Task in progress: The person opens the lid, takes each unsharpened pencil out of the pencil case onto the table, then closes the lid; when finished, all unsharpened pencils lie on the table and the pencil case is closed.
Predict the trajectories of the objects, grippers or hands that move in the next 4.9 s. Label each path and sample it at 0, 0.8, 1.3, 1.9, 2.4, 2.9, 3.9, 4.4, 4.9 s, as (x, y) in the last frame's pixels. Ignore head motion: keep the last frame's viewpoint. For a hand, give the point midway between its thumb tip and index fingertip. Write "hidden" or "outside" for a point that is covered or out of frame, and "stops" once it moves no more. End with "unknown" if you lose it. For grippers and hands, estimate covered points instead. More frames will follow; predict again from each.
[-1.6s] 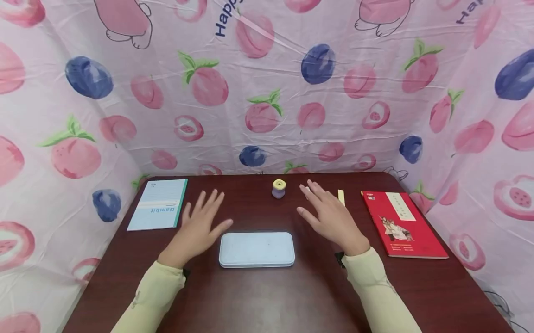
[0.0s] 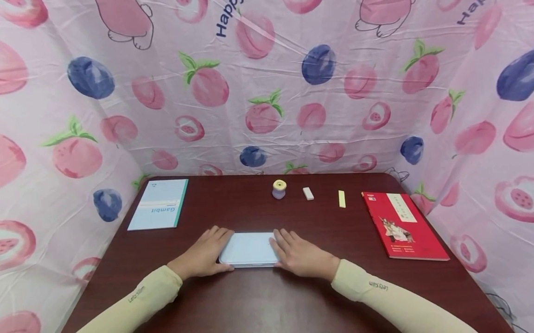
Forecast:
light blue pencil case: (254, 249) (258, 244) (259, 238) stops
dark blue pencil: hidden hidden hidden hidden hidden hidden (258, 242) (290, 240) (324, 233)
right hand: (277, 252) (281, 223) (278, 211) (279, 208) (289, 242) (290, 245) (291, 245) (320, 240) (358, 233)

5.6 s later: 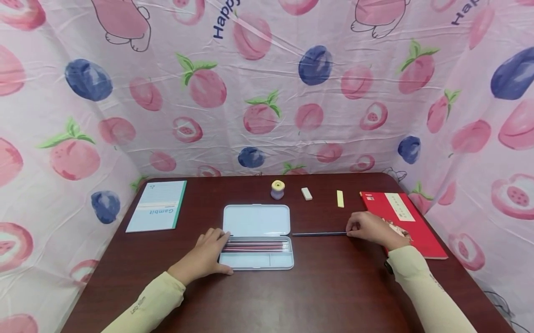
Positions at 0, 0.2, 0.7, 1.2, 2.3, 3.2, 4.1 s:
pink and white striped pencil: hidden hidden hidden hidden (256, 246) (260, 243) (302, 244)
right hand: (352, 234) (351, 234) (317, 235) (290, 244) (290, 248) (292, 245) (335, 245)

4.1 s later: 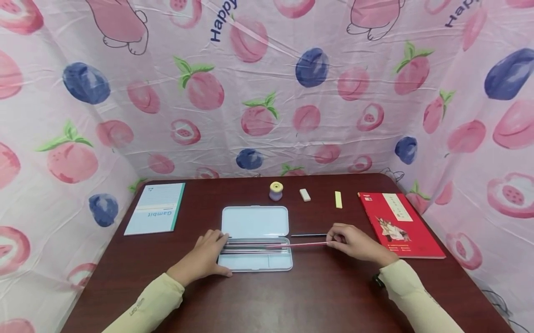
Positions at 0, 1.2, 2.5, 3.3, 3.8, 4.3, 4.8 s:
pink and white striped pencil: (300, 245) (323, 246) stops
right hand: (333, 245) (355, 245) (303, 243) (286, 246) (286, 247) (287, 247) (292, 245)

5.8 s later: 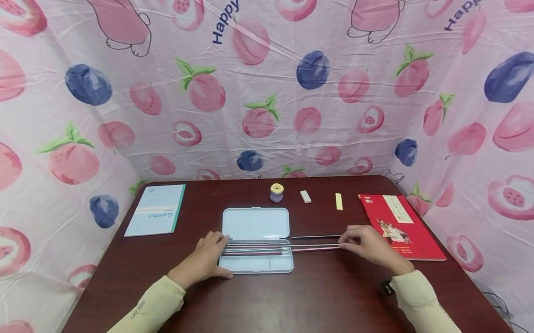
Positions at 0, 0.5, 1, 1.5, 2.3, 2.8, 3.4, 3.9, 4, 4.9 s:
black striped pencil: (311, 245) (324, 253) stops
right hand: (344, 247) (357, 253) (356, 256) (355, 258) (303, 246) (283, 248) (282, 248) (283, 248) (283, 249) (292, 247)

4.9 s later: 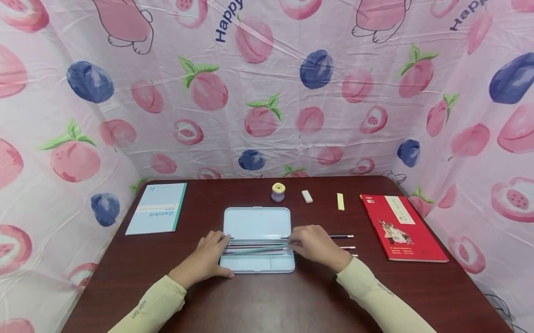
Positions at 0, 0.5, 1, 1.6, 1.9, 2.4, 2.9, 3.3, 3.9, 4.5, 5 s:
green pencil: (267, 249) (293, 252) (318, 265) (326, 266) stops
right hand: (293, 247) (324, 253) (348, 263) (357, 265) (356, 268) (354, 268) (330, 251) (298, 243) (287, 248) stops

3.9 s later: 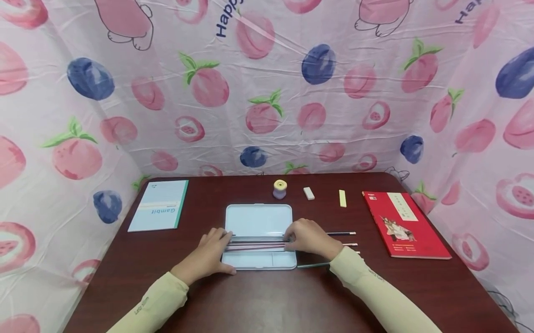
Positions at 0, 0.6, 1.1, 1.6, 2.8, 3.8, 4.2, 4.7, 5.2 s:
red pencil: (258, 248) (258, 248) (258, 247) (258, 246) (283, 252) (319, 273) (323, 273) (327, 272) (328, 272)
right hand: (288, 245) (288, 246) (290, 247) (292, 246) (318, 253) (354, 271) (357, 273) (359, 273) (332, 251)

